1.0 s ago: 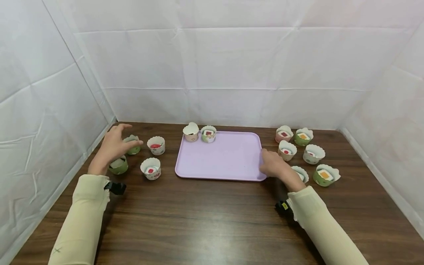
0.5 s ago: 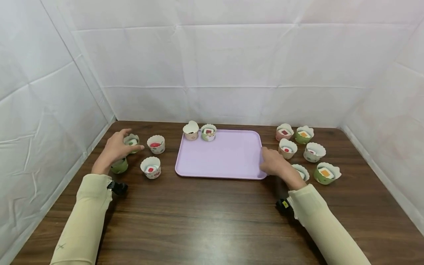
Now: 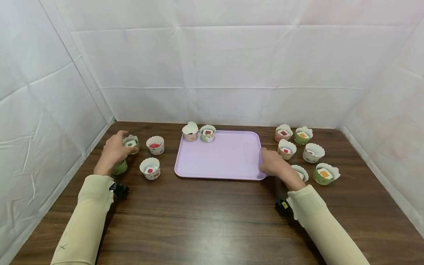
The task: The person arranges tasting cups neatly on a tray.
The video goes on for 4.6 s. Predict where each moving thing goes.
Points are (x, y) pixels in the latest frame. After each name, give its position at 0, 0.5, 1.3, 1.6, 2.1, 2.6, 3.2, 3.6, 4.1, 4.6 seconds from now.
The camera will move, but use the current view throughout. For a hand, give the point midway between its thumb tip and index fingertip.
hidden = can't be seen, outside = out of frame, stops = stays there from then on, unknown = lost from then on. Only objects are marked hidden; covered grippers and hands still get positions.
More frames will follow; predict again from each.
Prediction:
green paper cup with green-topped sample: (131, 145) (132, 145) (133, 139) (136, 137) (144, 133) (163, 135) (188, 134) (205, 134) (223, 129) (229, 127)
left hand: (137, 139) (137, 140) (139, 135) (143, 133) (151, 129) (167, 131) (192, 132) (209, 131) (226, 128) (231, 127)

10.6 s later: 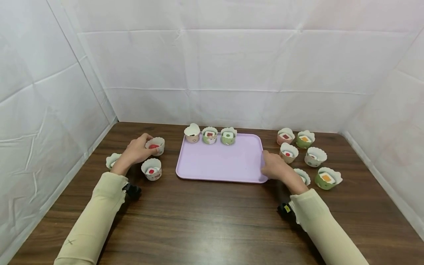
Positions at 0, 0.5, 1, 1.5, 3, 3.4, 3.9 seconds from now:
white floral paper cup with large red topping: (156, 146) (157, 144) (166, 141) (180, 142) (228, 142) (241, 141) (248, 135)
left hand: (160, 143) (161, 140) (170, 138) (184, 140) (231, 141) (244, 140) (249, 135)

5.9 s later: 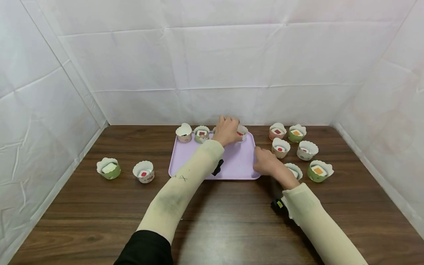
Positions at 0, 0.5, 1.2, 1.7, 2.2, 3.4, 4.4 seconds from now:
left hand: (241, 130) (240, 128) (225, 134) (201, 142) (160, 142) (121, 158) (117, 161)

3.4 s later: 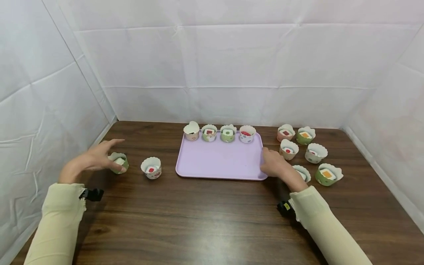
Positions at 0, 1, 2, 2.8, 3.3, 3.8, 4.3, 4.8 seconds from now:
green paper cup with pale sample: (119, 163) (117, 159) (143, 141) (186, 138) (192, 143) (190, 147) stops
left hand: (129, 153) (125, 156) (150, 138) (191, 136) (197, 141) stops

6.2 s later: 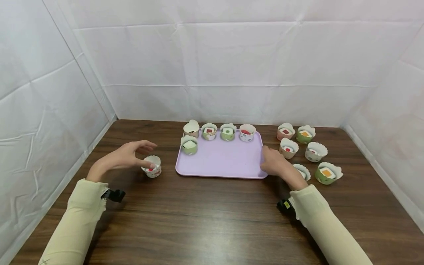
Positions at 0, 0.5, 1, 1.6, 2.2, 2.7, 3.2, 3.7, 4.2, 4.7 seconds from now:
white floral paper cup with small red topping: (152, 166) (152, 166) (152, 167) (153, 165) (158, 158) (160, 155) (167, 150) (178, 141) (197, 135) (207, 137)
left hand: (160, 155) (158, 161) (158, 163) (160, 160) (165, 152) (167, 150) (174, 146) (184, 137) (201, 131) (211, 133)

